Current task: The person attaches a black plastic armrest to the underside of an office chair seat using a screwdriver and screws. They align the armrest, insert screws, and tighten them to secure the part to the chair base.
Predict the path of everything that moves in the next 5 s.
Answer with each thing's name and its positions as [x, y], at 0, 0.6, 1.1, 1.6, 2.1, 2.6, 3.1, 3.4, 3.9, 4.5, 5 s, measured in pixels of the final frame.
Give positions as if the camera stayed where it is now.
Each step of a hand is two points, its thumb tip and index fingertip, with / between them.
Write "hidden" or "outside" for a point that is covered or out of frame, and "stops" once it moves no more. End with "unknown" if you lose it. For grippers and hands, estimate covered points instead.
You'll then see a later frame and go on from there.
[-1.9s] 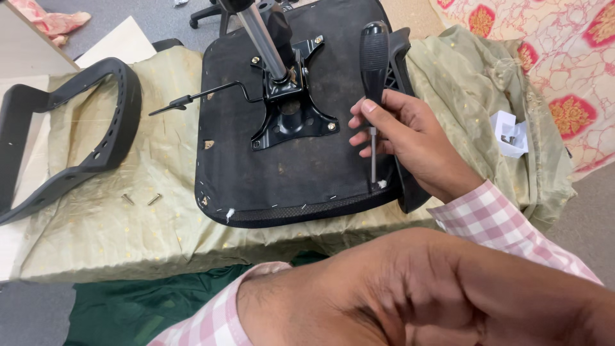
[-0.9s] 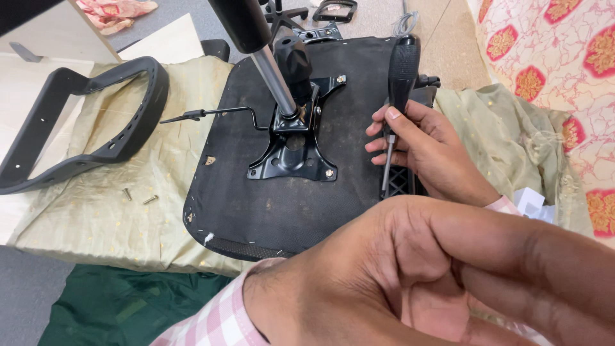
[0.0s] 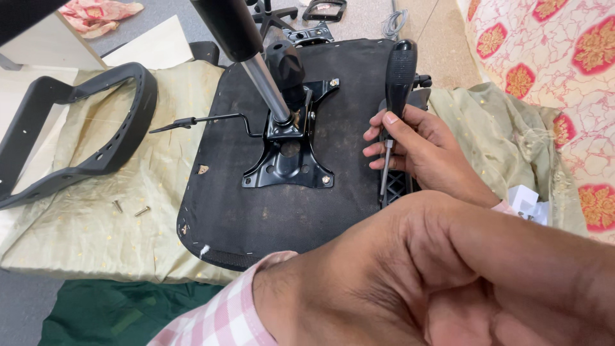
black-handled screwdriver: [395, 109] [393, 111] [392, 109] [392, 108] [418, 74] [426, 88] [413, 92] [410, 92] [396, 98] [413, 101] [409, 105]
left hand: outside/[548, 312] outside/[597, 331] outside outside [384, 163]/[386, 146] [395, 156]/[397, 149] [397, 155]/[397, 148] [398, 158]/[397, 149] [400, 164]/[394, 157] [397, 164]/[392, 153] [402, 163]/[390, 159]

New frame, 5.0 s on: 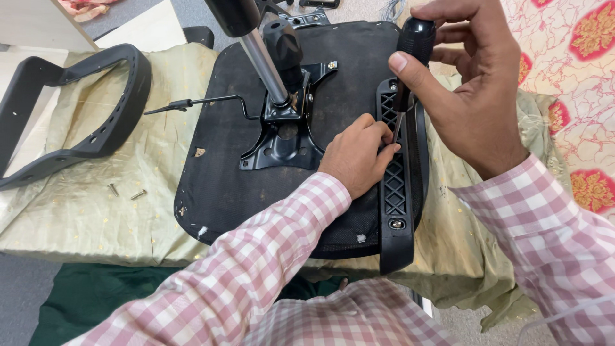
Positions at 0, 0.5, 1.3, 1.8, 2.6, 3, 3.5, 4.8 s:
black-handled screwdriver: [406, 85] [386, 91] [394, 82] [399, 87] [406, 90] [400, 76] [410, 73] [399, 69]
left hand: [398, 147]/[386, 144] [398, 147]/[384, 143] [400, 149]/[386, 144] [401, 151]/[387, 144] [403, 151]/[390, 140] [399, 145]/[398, 127] [403, 140]/[397, 135] [412, 137]/[390, 140]
right hand: [398, 62]/[425, 31] [382, 61]/[382, 27] [388, 52]/[397, 26] [371, 53]/[390, 35] [442, 5]/[419, 69] outside/[400, 24] outside/[403, 28] [408, 18]/[410, 16]

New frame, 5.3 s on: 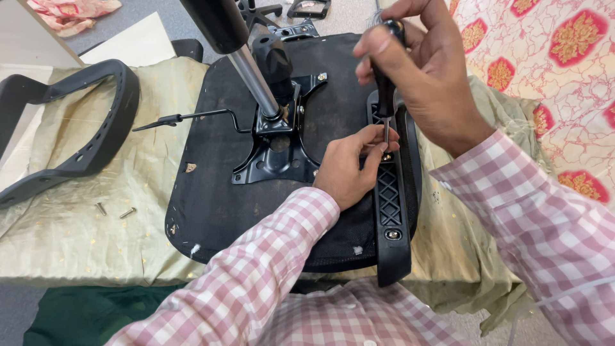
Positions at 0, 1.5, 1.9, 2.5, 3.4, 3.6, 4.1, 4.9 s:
black-handled screwdriver: [386, 86] hidden hidden [392, 106] [405, 107] stops
left hand: [382, 146]/[393, 135] [393, 278]/[365, 174] [389, 225]/[367, 165] [386, 162]/[381, 153] [389, 163]/[380, 153] [389, 163]/[379, 154] [390, 164]/[381, 154] [385, 167]/[381, 157]

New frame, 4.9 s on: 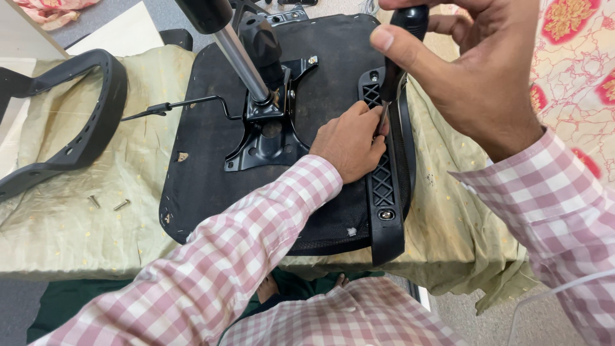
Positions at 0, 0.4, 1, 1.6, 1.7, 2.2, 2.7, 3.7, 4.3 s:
black-handled screwdriver: [395, 69] [398, 69] [399, 61] [389, 70] [392, 69] [399, 69] [388, 70] [396, 55] [398, 69]
right hand: [392, 30]/[399, 5] [397, 19]/[412, 2] [408, 23]/outside [381, 36]/outside [367, 38]/outside [372, 36]/[385, 2] [380, 30]/[389, 7] [396, 12]/outside [395, 17]/[402, 10]

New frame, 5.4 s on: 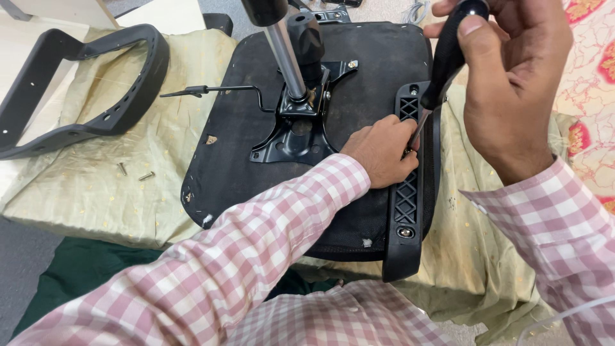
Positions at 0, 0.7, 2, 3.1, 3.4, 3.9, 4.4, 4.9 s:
black-handled screwdriver: [443, 72] [441, 77] [436, 79] [441, 86] [431, 84] [422, 86] [420, 75] [446, 63]
silver screw: [408, 151] [406, 152] [407, 154] [408, 153] [407, 152] [401, 148] [395, 145] [388, 141]
left hand: [414, 156]/[408, 144] [413, 155]/[407, 138] [412, 159]/[406, 149] [411, 159]/[406, 148] [411, 158]/[404, 148] [413, 154]/[404, 144] [420, 146]/[398, 137] [400, 142]/[389, 134]
right hand: [458, 29]/[459, 7] [444, 22]/[460, 11] [453, 31]/[447, 12] [437, 42]/[454, 30] [431, 51]/[448, 17] [412, 50]/[436, 36] [423, 41]/[432, 20] [516, 19]/outside

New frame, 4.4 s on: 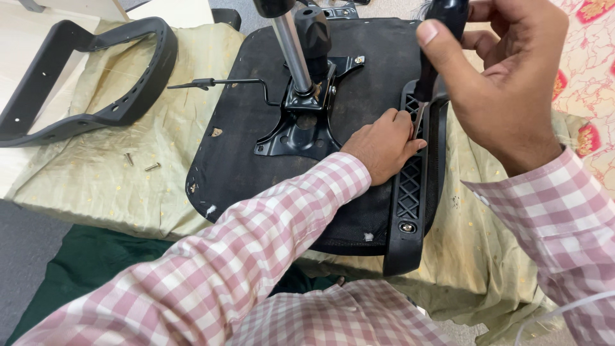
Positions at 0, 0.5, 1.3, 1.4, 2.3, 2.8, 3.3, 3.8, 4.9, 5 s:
black-handled screwdriver: [430, 69] [457, 60] [435, 178] [430, 181] [425, 181] [425, 180] [427, 179] [439, 149] [421, 156] [419, 156]
silver screw: [401, 140] [396, 136] [122, 163] [110, 166] [122, 169] [127, 167] [113, 159] [127, 154] stops
silver screw: [152, 166] [152, 166] [152, 166] [152, 166] [144, 161] [144, 158] [134, 153] stops
left hand: [425, 144]/[404, 135] [405, 139]/[395, 131] [134, 168]/[132, 161] [127, 170]/[121, 164] [141, 167]/[132, 169] [140, 164]/[135, 165] [111, 158]/[109, 167] [175, 149]/[179, 152] [398, 228]/[392, 208] [398, 228]/[391, 209]
right hand: [436, 36]/[446, 14] [529, 17]/outside [432, 113]/[430, 109] [429, 115]/[428, 111] [428, 112]/[424, 111] [429, 112]/[424, 111] [430, 113]/[424, 111] [436, 88]/[447, 71] [435, 149]/[433, 134] [434, 150]/[434, 134]

